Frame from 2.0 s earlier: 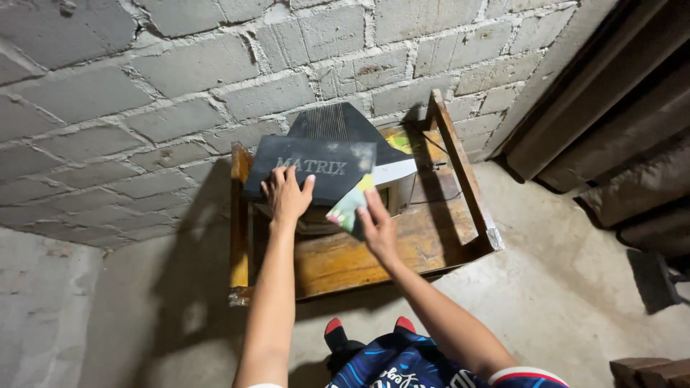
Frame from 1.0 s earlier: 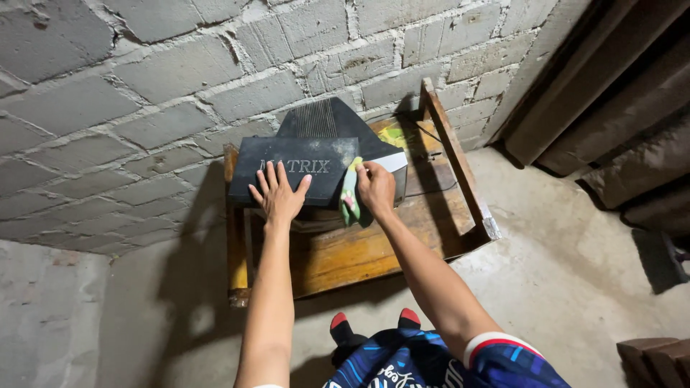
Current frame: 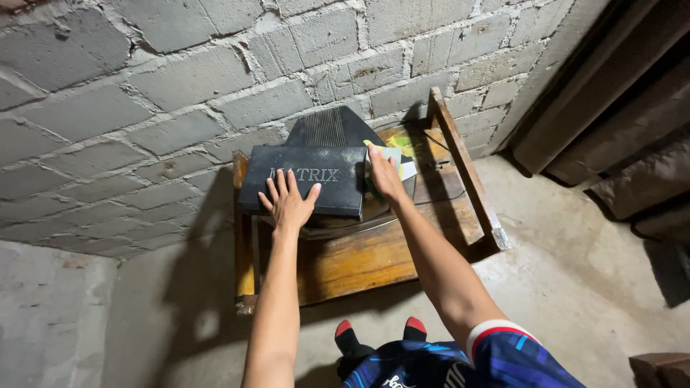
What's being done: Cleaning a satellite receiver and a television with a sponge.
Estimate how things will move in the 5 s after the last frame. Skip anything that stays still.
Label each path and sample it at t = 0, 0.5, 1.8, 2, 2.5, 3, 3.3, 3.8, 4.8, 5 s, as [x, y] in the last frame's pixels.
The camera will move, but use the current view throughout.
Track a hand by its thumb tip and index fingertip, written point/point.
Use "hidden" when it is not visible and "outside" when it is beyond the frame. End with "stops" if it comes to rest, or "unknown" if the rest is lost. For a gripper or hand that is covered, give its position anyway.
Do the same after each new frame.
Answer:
yellow-green sponge cloth: [386, 164] [389, 168] [375, 191] [371, 200] [373, 202] [369, 205] [367, 210] [369, 209] [388, 165] [386, 184]
right hand: [375, 150]/[370, 145] [369, 164]/[369, 158] [359, 204]/[371, 181] [353, 215]/[371, 190] [354, 219]/[372, 195] [354, 226]/[369, 198] [359, 224]/[371, 199] [363, 224]/[370, 200] [372, 164]/[375, 164] [369, 192]/[376, 174]

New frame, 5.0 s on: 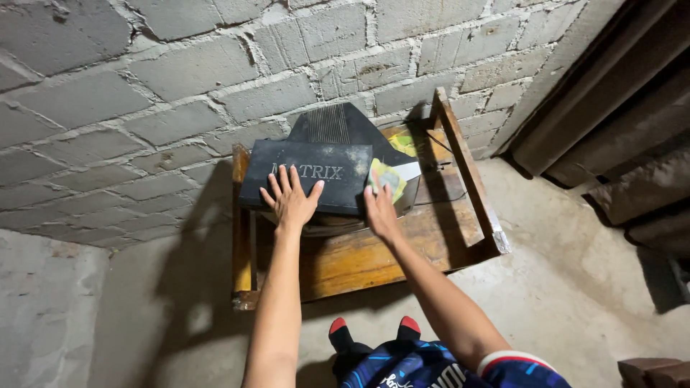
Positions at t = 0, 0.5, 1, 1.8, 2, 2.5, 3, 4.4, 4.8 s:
yellow-green sponge cloth: [385, 181] [383, 181] [366, 172] [363, 174] [368, 175] [369, 158] [378, 165] [366, 135] [351, 145]
left hand: [320, 184]/[290, 166] [320, 183]/[290, 165] [321, 186]/[290, 167] [261, 156]/[261, 159] [253, 153]/[259, 162] [230, 156]/[245, 164] [253, 184]/[245, 167] [244, 180]/[246, 173] [243, 180]/[245, 171]
right hand: [368, 189]/[375, 171] [359, 190]/[373, 168] [337, 198]/[342, 171] [344, 197]/[349, 167] [354, 187]/[369, 159] [365, 159]/[368, 140] [381, 155]/[383, 138] [353, 160]/[348, 134] [332, 173]/[331, 147]

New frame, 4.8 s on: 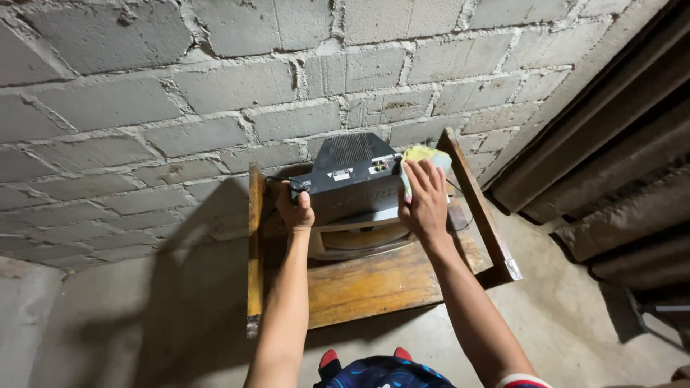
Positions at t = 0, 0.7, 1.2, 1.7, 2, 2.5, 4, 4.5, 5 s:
yellow-green sponge cloth: [424, 164] [371, 175] [378, 173] [358, 179] [334, 185] [352, 179] [350, 179] [354, 183] [377, 193]
right hand: [401, 189]/[404, 165] [352, 202]/[349, 170] [362, 202]/[358, 172] [351, 213]/[343, 176] [328, 214]/[312, 179] [351, 205]/[340, 175] [348, 199]/[345, 166] [355, 196]/[353, 166] [385, 210]/[376, 180]

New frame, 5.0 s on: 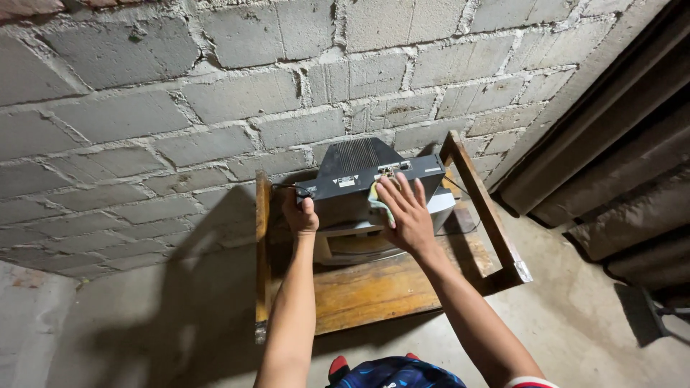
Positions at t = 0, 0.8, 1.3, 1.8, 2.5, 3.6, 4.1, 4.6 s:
yellow-green sponge cloth: [382, 196] [421, 172] [403, 177] [415, 174] [383, 183] [387, 186] [372, 185] [337, 192]
right hand: [390, 213]/[380, 183] [410, 184]/[418, 166] [393, 193]/[397, 174] [408, 187]/[407, 173] [376, 195]/[378, 177] [378, 210]/[376, 185] [367, 211]/[364, 187] [329, 211]/[324, 186]

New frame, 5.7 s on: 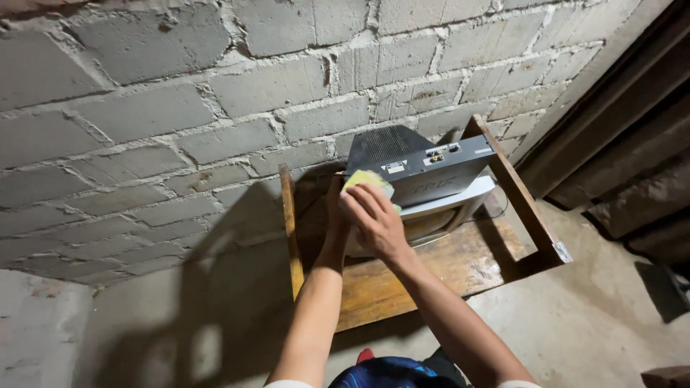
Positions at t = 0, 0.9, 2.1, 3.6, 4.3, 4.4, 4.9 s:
black MATRIX satellite receiver: [418, 177] [413, 185] [420, 178] [415, 172] [416, 189] [416, 191] [398, 200]
yellow-green sponge cloth: [368, 186] [353, 197] [358, 170] [457, 205] [462, 213] [466, 212] [450, 211]
left hand: [356, 189]/[355, 182] [353, 199]/[342, 183] [372, 197]/[353, 176] [370, 213]/[370, 204] [369, 244]/[378, 257] [337, 224]/[347, 232] [377, 228]/[378, 225]
right hand: [355, 217]/[346, 193] [362, 212]/[349, 180] [353, 185]/[353, 154] [438, 205]/[450, 184] [438, 217]/[449, 194] [443, 218]/[451, 195] [446, 216]/[436, 210]

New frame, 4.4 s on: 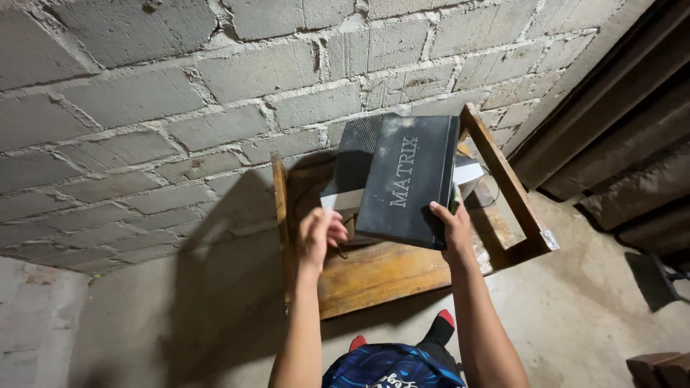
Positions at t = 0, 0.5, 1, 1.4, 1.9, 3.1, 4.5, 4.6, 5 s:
black MATRIX satellite receiver: [408, 178] [389, 187] [365, 173] [357, 171] [351, 171] [359, 176] [373, 188] [360, 179] [368, 185]
yellow-green sponge cloth: [456, 199] [441, 199] [439, 184] [402, 195] [397, 211] [386, 226] [424, 208] [420, 219] [436, 203]
left hand: [327, 210]/[338, 219] [367, 215]/[370, 212] [349, 196]/[360, 193] [344, 195]/[356, 190] [341, 195]/[352, 191] [344, 200]/[356, 192] [349, 219]/[355, 211] [341, 211]/[348, 200] [359, 217]/[354, 204]
right hand: [433, 205]/[442, 183] [437, 204]/[427, 198] [415, 210]/[430, 183] [387, 229]/[388, 202] [380, 242]/[388, 215] [375, 257]/[375, 228] [423, 199]/[419, 173] [418, 212]/[414, 185] [429, 208]/[455, 188]

